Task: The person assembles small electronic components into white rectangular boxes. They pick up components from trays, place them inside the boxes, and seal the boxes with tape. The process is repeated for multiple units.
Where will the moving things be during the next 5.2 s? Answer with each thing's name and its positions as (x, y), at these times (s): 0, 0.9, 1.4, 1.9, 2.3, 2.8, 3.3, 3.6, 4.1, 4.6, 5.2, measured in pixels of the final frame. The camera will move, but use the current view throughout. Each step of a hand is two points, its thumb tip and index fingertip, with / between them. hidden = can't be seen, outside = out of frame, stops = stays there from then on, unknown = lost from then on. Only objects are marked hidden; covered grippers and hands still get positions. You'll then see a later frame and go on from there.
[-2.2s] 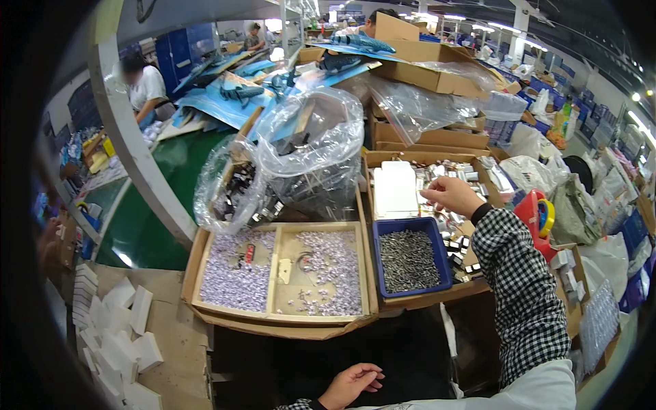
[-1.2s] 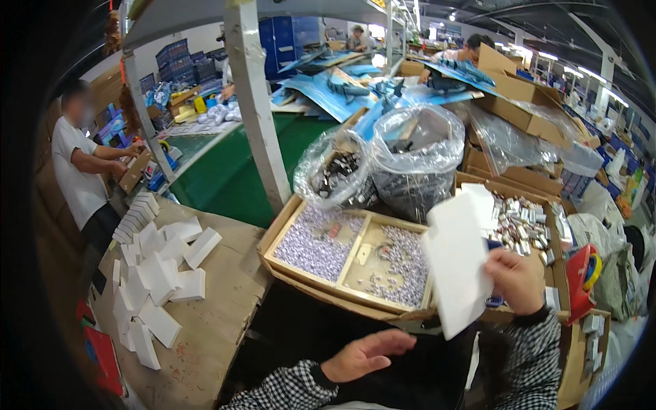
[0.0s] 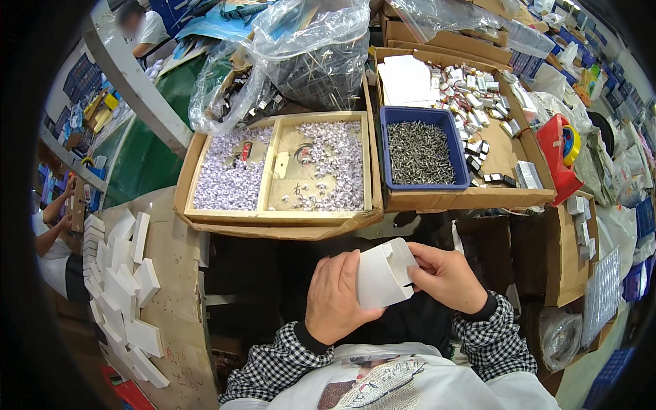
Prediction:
small white cardboard box: (384, 275) (393, 275) (391, 296) (388, 300) (390, 298) (391, 304) (388, 310) (395, 309) (394, 283) (391, 304) (377, 312)
left hand: (377, 305)/(358, 252) (385, 280)/(372, 254) (379, 296)/(372, 272) (375, 297)/(375, 271) (385, 282)/(387, 275) (386, 278)/(391, 261) (382, 294)/(387, 284) (392, 293)/(387, 274) (403, 301)/(380, 253) (403, 305)/(378, 267) (364, 302)/(365, 280)
right hand: (410, 270)/(399, 246) (412, 273)/(407, 250) (408, 285)/(404, 262) (409, 291)/(410, 272) (416, 282)/(412, 274) (416, 284)/(412, 271) (414, 298)/(409, 286) (408, 294)/(399, 276) (403, 269)/(401, 256) (401, 293)/(393, 270) (392, 296)/(388, 276)

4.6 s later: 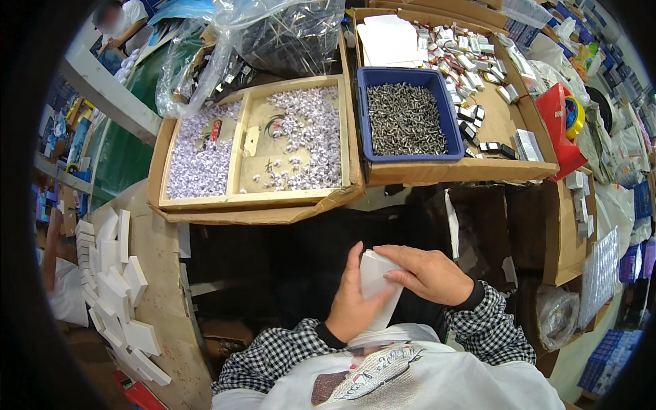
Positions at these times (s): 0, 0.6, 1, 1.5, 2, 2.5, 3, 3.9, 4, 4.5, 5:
small white cardboard box: (379, 287) (365, 296) (365, 293) (367, 299) (365, 296) (365, 298) (365, 298) (360, 293) stops
strip of clear tape: hidden hidden hidden hidden hidden (585, 136) (551, 184) (365, 278) (364, 278) (357, 275) hidden
left hand: (392, 286)/(365, 245) (351, 285)/(351, 260) (353, 281)/(356, 257) (354, 279)/(358, 268) (360, 284)/(359, 264) (358, 284)/(359, 265) (357, 289)/(358, 264) (358, 289)/(351, 259) (359, 289)/(350, 255) (352, 288)/(355, 270) (359, 279)/(352, 270)
right hand: (390, 275)/(380, 249) (381, 277)/(375, 256) (381, 277)/(375, 259) (377, 276)/(372, 267) (589, 158)/(585, 154) (595, 138)/(586, 141) (580, 170)/(571, 169) (377, 268)/(370, 278) (375, 267)/(368, 278) (364, 272)/(362, 289) (357, 297)/(382, 291)

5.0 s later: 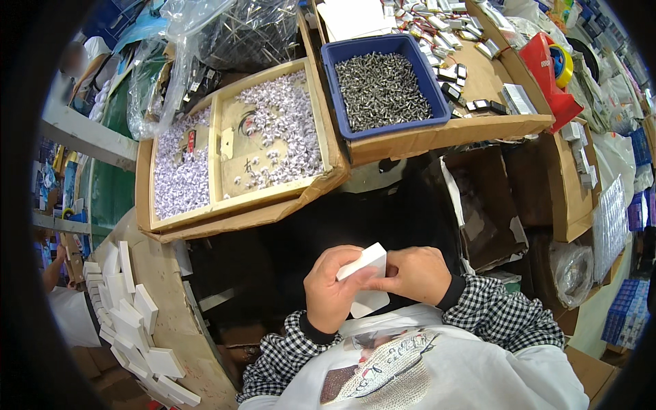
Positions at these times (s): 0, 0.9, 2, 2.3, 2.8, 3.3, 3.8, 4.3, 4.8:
small white cardboard box: (367, 280) (400, 276) (379, 262) (376, 263) (391, 253) (358, 254) (370, 269) (381, 263) (375, 261)
folded paper leaflet: hidden hidden (444, 32) (426, 29) (422, 67) (410, 137) (380, 256) hidden hidden
left hand: (366, 266)/(357, 257) (407, 305)/(407, 255) (387, 289)/(383, 245) (386, 288)/(379, 242) (401, 282)/(395, 239) (325, 258)/(373, 235) (331, 264)/(387, 247) (342, 260)/(388, 242) (342, 258)/(383, 239)
right hand: (367, 284)/(392, 273) (510, 86)/(502, 80) (453, 34)/(448, 25) (427, 29)/(420, 18) (448, 30)/(441, 23) (484, 13)/outside (390, 250)/(378, 242) (421, 238)/(414, 225) (478, 76)/(474, 73)

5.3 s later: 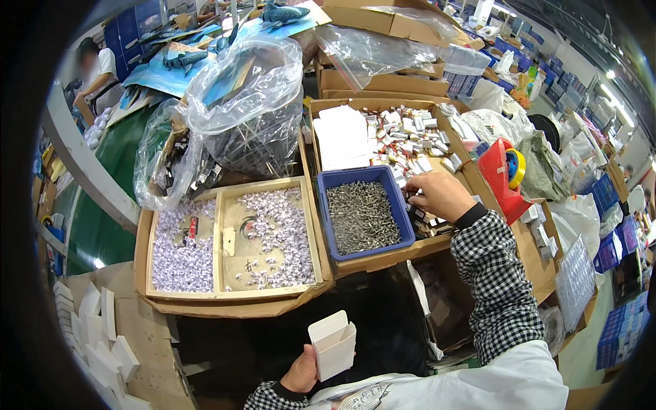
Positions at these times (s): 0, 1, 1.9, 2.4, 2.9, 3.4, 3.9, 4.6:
small white cardboard box: (333, 347) (338, 366) (345, 354) (331, 346) (339, 344) (343, 368) (331, 357) (317, 345)
small black-handled screwdriver: hidden hidden (421, 223) (439, 201) (341, 345) hidden hidden hidden
left hand: (305, 342)/(342, 331) (320, 391)/(343, 341) (326, 370)/(352, 333) (306, 360)/(333, 325) (316, 363)/(348, 323) (321, 400)/(345, 341) (310, 387)/(338, 332) (288, 370)/(323, 326)
right hand: (413, 198)/(411, 191) (438, 206)/(440, 196) (419, 234)/(422, 224) (439, 213)/(440, 201) (354, 346)/(348, 332) (368, 386)/(354, 369) (337, 385)/(328, 375) (254, 230)/(253, 224)

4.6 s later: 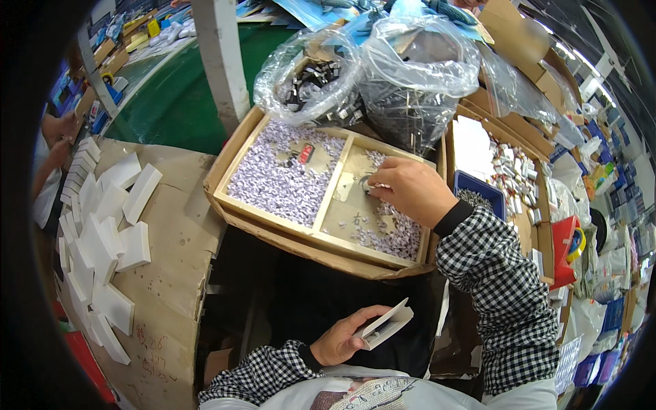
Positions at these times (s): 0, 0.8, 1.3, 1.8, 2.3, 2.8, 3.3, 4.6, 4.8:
small white cardboard box: (385, 324) (370, 311) (371, 314) (346, 300) (384, 311) (378, 315) (392, 318) (386, 353) (385, 353)
pinch of small lilac components: hidden (309, 163) (308, 167) (341, 206) hidden hidden hidden hidden hidden
left hand: (356, 340)/(389, 308) (339, 325)/(370, 295) (338, 327)/(370, 298) (311, 309)/(350, 287) (350, 321)/(381, 292) (352, 325)/(375, 297) (365, 324)/(388, 299) (378, 337)/(393, 340) (378, 337)/(392, 334)
right hand: (377, 192)/(377, 186) (316, 166)/(318, 161) (314, 167)/(313, 161) (350, 213)/(347, 203) (445, 266)/(439, 255) (473, 228)/(472, 222) (486, 232)/(486, 226) (406, 360)/(410, 345) (406, 353)/(405, 341)

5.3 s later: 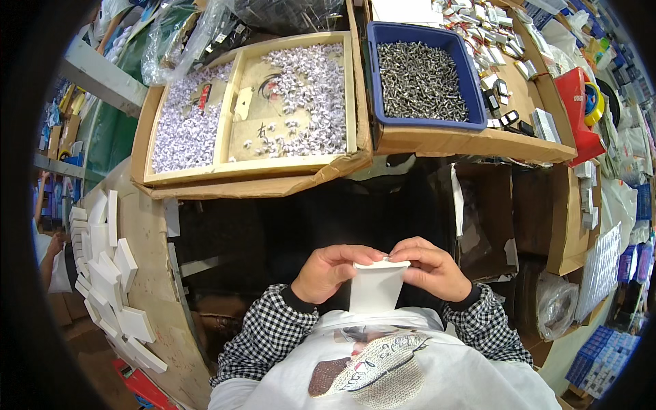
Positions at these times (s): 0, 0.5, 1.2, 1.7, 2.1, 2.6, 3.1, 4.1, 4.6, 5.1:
small white cardboard box: (377, 285) (381, 287) (378, 298) (376, 291) (374, 292) (377, 290) (368, 282) (363, 280) stops
strip of clear tape: hidden hidden hidden hidden hidden hidden (589, 139) (582, 161) (535, 179) (378, 260)
left hand: (357, 270)/(369, 263) (376, 279)/(385, 260) (369, 289)/(389, 278) (364, 292)/(377, 272) (363, 291)/(373, 276) (374, 282)/(379, 268) (366, 265)/(368, 254) (359, 266)/(362, 253) (361, 263)/(359, 248) (365, 279)/(364, 252)
right hand: (404, 273)/(390, 262) (401, 278)/(395, 262) (400, 282)/(394, 271) (396, 290)/(391, 266) (394, 288)/(388, 271) (400, 280)/(394, 266) (600, 136)/(591, 135) (594, 158)/(589, 157) (534, 193)/(530, 194) (388, 261)/(387, 243)

